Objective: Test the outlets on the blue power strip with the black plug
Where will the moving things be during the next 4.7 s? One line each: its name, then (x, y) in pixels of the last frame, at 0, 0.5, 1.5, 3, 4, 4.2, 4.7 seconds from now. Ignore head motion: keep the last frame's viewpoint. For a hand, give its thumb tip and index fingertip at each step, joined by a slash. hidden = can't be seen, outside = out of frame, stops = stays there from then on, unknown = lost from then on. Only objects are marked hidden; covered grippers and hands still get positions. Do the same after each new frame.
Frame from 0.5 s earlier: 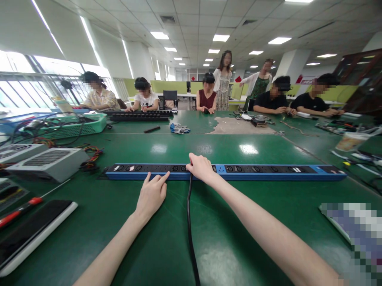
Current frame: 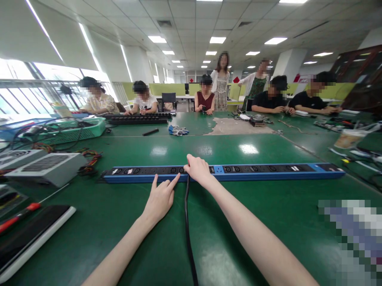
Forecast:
black plug with power cable: (190, 168) (190, 154) (224, 166) (225, 168) (228, 166) (248, 154) (256, 166)
left hand: (171, 189)/(181, 174) (171, 189)/(181, 174) (172, 189)/(182, 174) (219, 178)/(221, 167) (219, 181)/(221, 172) stops
right hand: (189, 166)/(190, 163) (189, 151)/(193, 150) (221, 164)/(222, 163) (222, 166)/(223, 164) (227, 161)/(227, 160) (248, 153)/(249, 152) (254, 164)/(255, 164)

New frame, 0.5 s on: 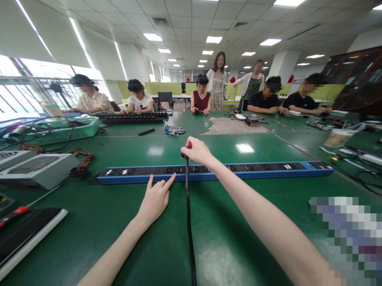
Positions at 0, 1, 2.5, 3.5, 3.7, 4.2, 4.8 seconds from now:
black plug with power cable: (185, 154) (219, 165) (220, 168) (223, 166) (242, 154) (250, 165) (247, 167)
left hand: (167, 189)/(177, 174) (167, 189)/(177, 174) (214, 177)/(216, 166) (214, 180)/(216, 171) stops
right hand: (184, 151)/(188, 150) (216, 163)/(217, 163) (217, 165)/(218, 164) (222, 160)/(222, 159) (242, 152)/(243, 151) (248, 163)/(249, 163) (244, 164)/(245, 164)

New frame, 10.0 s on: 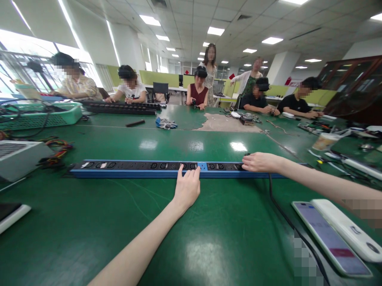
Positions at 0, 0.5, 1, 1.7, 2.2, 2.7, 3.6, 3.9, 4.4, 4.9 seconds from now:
black plug with power cable: (247, 161) (248, 161) (248, 161) (250, 161) (268, 146) (272, 164) stops
right hand: (248, 165)/(248, 167) (248, 167)/(249, 168) (248, 167)/(249, 168) (248, 167)/(250, 168) (271, 147)/(270, 145) (268, 162)/(273, 165) stops

